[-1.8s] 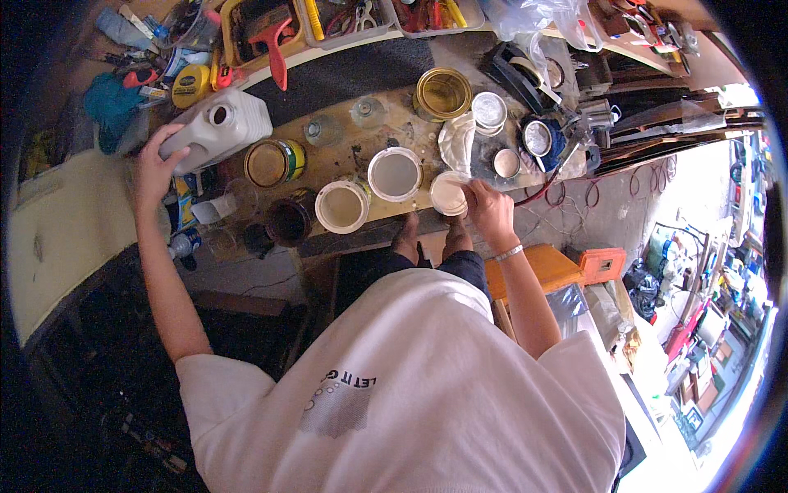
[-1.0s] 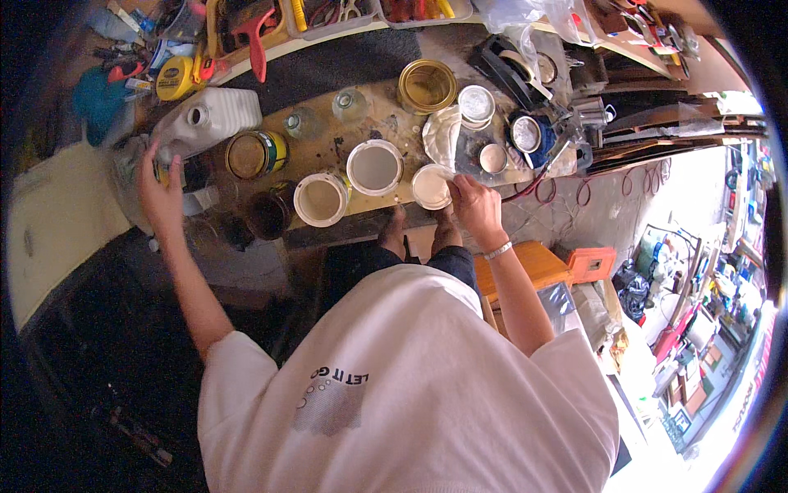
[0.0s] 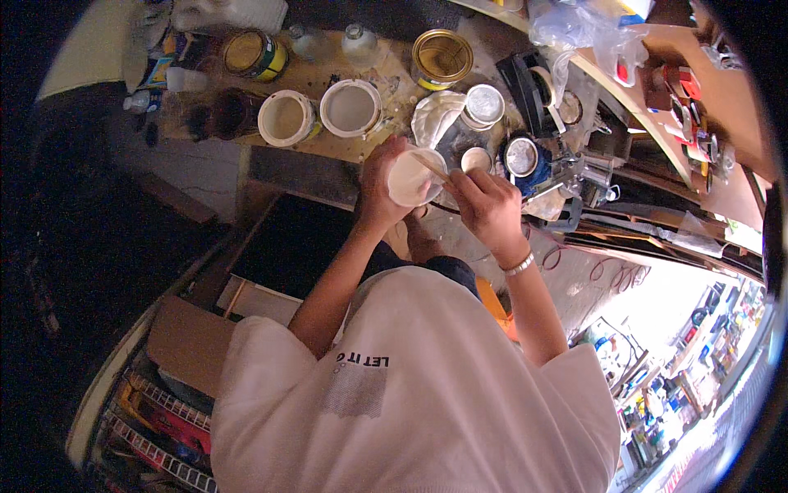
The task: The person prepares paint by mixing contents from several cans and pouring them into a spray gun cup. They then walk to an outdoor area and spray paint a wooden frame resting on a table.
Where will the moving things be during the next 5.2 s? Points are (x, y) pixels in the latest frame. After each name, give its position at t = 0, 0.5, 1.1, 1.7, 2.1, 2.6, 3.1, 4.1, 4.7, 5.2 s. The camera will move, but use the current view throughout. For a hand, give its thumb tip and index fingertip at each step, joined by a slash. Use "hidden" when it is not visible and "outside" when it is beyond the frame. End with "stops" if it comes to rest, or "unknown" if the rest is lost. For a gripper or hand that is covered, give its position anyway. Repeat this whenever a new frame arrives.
clear plastic mixing cup: (416, 177) (494, 198) (595, 220) (517, 196) (424, 180) (401, 152) (402, 136) stops
wooden stir stick: (433, 168) (591, 242) (670, 334) (565, 258) (435, 188) (405, 140) (400, 136) (438, 145) (436, 151) (433, 159)
paint-stained rag: (436, 116) (436, 116) (436, 116) (436, 116) (436, 116) (436, 116) (436, 116) (443, 110) (444, 128) (448, 135)
left hand: (425, 182)/(401, 142) (499, 207)/(477, 142) (572, 232)/(603, 132) (513, 221)/(515, 137) (435, 195)/(414, 148) (420, 164)/(386, 138) (431, 144)/(383, 130) (450, 151)/(448, 151) (444, 175)/(441, 169) (441, 178)/(439, 166)
right hand: (451, 188)/(456, 180) (606, 247)/(595, 246) (675, 409)/(664, 369) (545, 252)/(556, 254) (442, 190)/(452, 187) (421, 166)/(421, 153) (418, 142)/(426, 140) (474, 164)/(478, 162) (473, 173)/(470, 177) (477, 183)/(460, 189)

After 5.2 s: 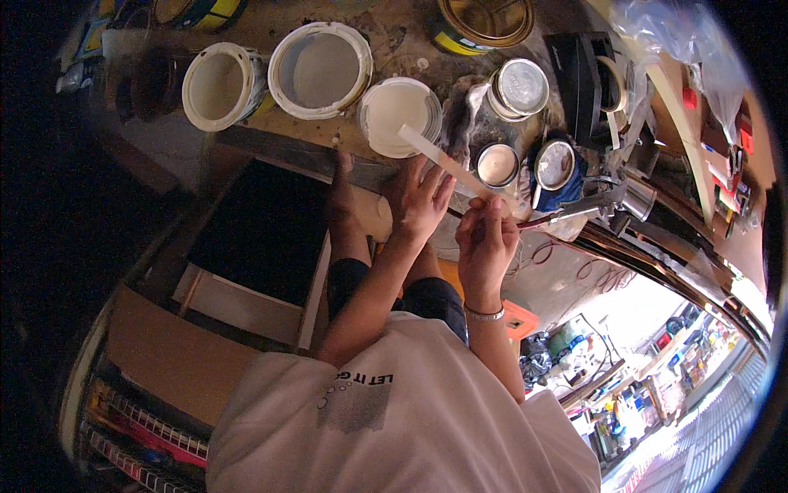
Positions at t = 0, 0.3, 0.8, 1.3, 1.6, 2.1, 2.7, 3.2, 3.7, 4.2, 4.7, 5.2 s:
clear plastic mixing cup: (400, 117) (400, 117) (400, 117) (392, 119) (382, 116) (365, 154) (381, 212) (669, 437) (681, 471) (681, 475) (671, 485) (633, 450)
wooden stir stick: (448, 164) (474, 166) (480, 158) (463, 175) (461, 182) stops
paint-stained rag: (465, 121) (476, 120) (477, 123) (480, 131) stops
metal spray gun with cup: (618, 198) (618, 198) (618, 198) (618, 198) (618, 198) (621, 199) (674, 262) (639, 349) (636, 379) (636, 382) (632, 387) (624, 382)
red air hose: (529, 223) (529, 223) (529, 223) (529, 223) (529, 223) (529, 223) (527, 277) hidden hidden hidden hidden hidden
left hand: (446, 174)/(445, 159) (451, 166)/(446, 157) (437, 171)/(439, 154) (406, 152)/(348, 128) (405, 131)/(343, 105) (383, 160)/(325, 128) (388, 210)/(368, 164) (599, 392)/(732, 379) unknown
right hand: (500, 198)/(475, 202) (506, 210)/(482, 207) (480, 206)/(463, 191) (442, 187)/(424, 203) (573, 222)/(573, 226) (579, 186)/(581, 195) (620, 228)/(622, 226) (556, 317)/(578, 307) (529, 361)/(578, 336) (530, 361)/(581, 337) (526, 364)/(576, 340) (511, 361)/(560, 339)

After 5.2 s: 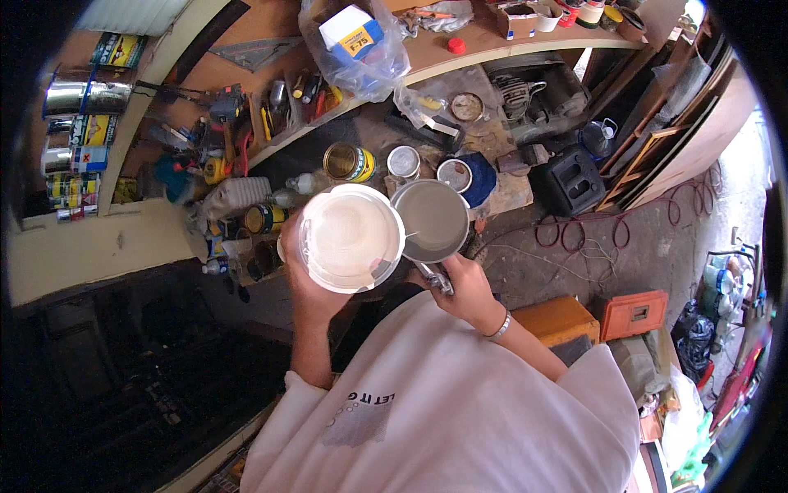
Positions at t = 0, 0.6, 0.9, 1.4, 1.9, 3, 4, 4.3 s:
clear plastic mixing cup: (350, 238) (361, 227) (359, 218) (358, 204) stops
metal spray gun with cup: (430, 230) (427, 230) (462, 240) (527, 271) (531, 278) (512, 278) (489, 278) (455, 266)
red air hose: hidden hidden (424, 272) (448, 291) (450, 300) (430, 274) (440, 274) hidden
left hand: (374, 261)/(306, 211) (400, 253)/(360, 214) (387, 224)/(353, 210) (395, 227)/(370, 219) (466, 263)/(476, 190) (412, 219)/(410, 227) (406, 228)/(406, 230) (396, 225)/(397, 239)
right hand: (432, 285)/(431, 250) (416, 264)/(421, 253) (443, 265)/(447, 257) (499, 285)/(506, 277) (490, 284)/(500, 274) (485, 296)/(491, 288) (458, 290)/(467, 280) (425, 290)/(442, 272)

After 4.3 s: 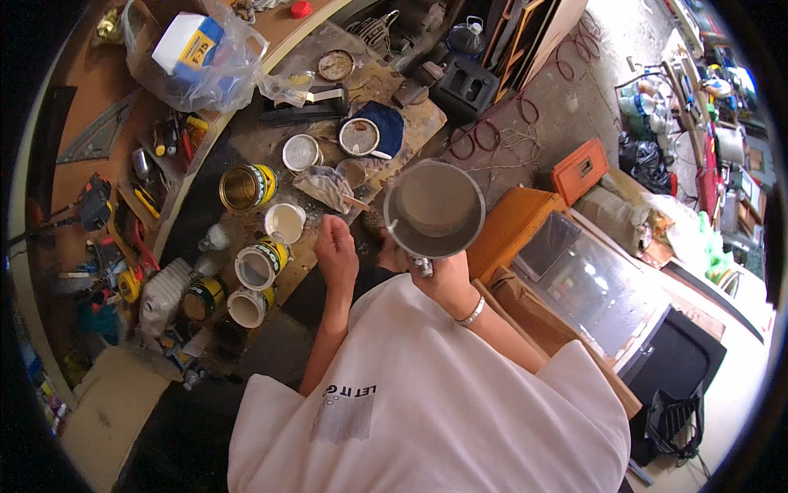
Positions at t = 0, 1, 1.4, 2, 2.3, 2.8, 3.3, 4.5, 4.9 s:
metal spray gun with cup: (432, 217) (397, 208) (418, 193) (410, 202) (410, 197) (490, 193) (519, 188) (537, 156) (624, 131)
round metal spray cup lid: (351, 174) (351, 174) (351, 174) (351, 174) (351, 174) (351, 174) (355, 168) (642, 151) (700, 138)
left hand: (333, 218)/(341, 232) (379, 202)/(360, 203) (316, 180)/(328, 216) (398, 273)/(371, 261) (402, 278)/(375, 265) (303, 196)/(322, 220) (367, 181)/(347, 160) (629, 186)/(662, 150) (694, 148)/(704, 145)
right hand: (405, 262)/(412, 233) (405, 253)/(411, 214) (417, 251)/(426, 209) (415, 256)/(422, 212) (417, 255)/(424, 209) (444, 232)/(451, 216) (468, 230)/(475, 215) (513, 194)/(530, 167) (613, 154)/(623, 137)

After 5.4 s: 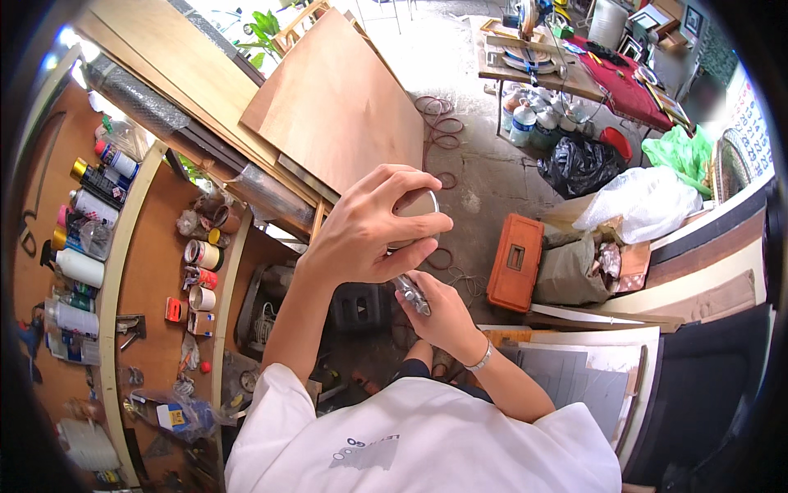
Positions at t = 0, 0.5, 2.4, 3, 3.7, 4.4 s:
metal spray gun with cup: (410, 261) (419, 142) outside outside outside outside
round metal spray cup lid: (415, 210) (429, 107) outside outside outside outside
red air hose: hidden hidden (495, 74) (448, 35) (437, 5) (401, 3)
left hand: (433, 245)/(442, 223) (384, 207)/(369, 174) (417, 167)/(418, 178) (395, 104)/(394, 109) (411, 81)/(412, 87) (412, 50)/(415, 54)
right hand: (400, 297)/(406, 278) (404, 194)/(410, 179) outside/(484, 3) outside outside outside

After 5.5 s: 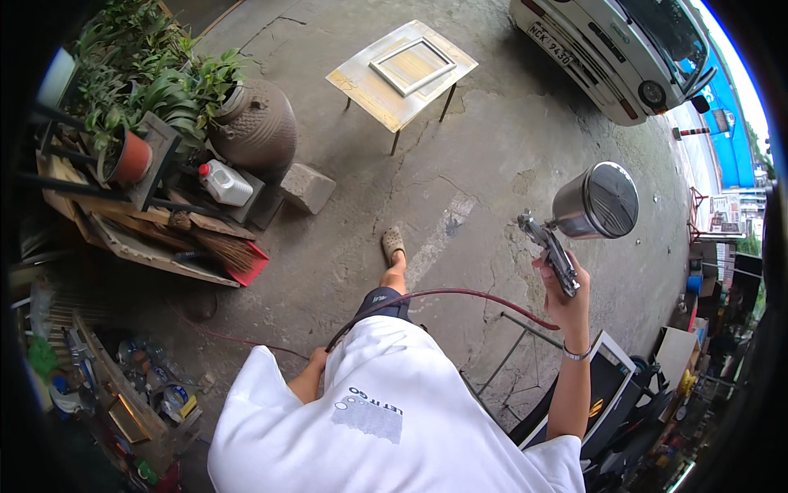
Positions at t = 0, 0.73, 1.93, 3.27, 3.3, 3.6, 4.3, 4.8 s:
metal spray gun with cup: (573, 224) (559, 92) (511, 91) (476, 101) (478, 100) (512, 88) (484, 100) (514, 86)
round metal spray cup lid: (611, 198) (577, 76) (526, 79) (484, 84) (486, 83) (527, 74) (502, 82) (530, 75)
red air hose: (437, 292) (473, 153) (443, 138) (439, 163) (440, 163) (449, 147) (439, 155) (447, 138)
left hand: (331, 345)/(329, 345) (375, 188)/(370, 200) (348, 168)/(348, 178) (346, 161)/(345, 173) (346, 161)/(345, 174) (340, 164)/(341, 175) (343, 163)/(346, 175) (347, 164)/(347, 176)
right hand: (542, 263)/(547, 260) (544, 108)/(542, 113) (502, 98)/(500, 102) (473, 120)/(475, 120) (474, 119)/(476, 119) (497, 102)/(498, 105) (475, 118)/(477, 119) (497, 94)/(498, 96)

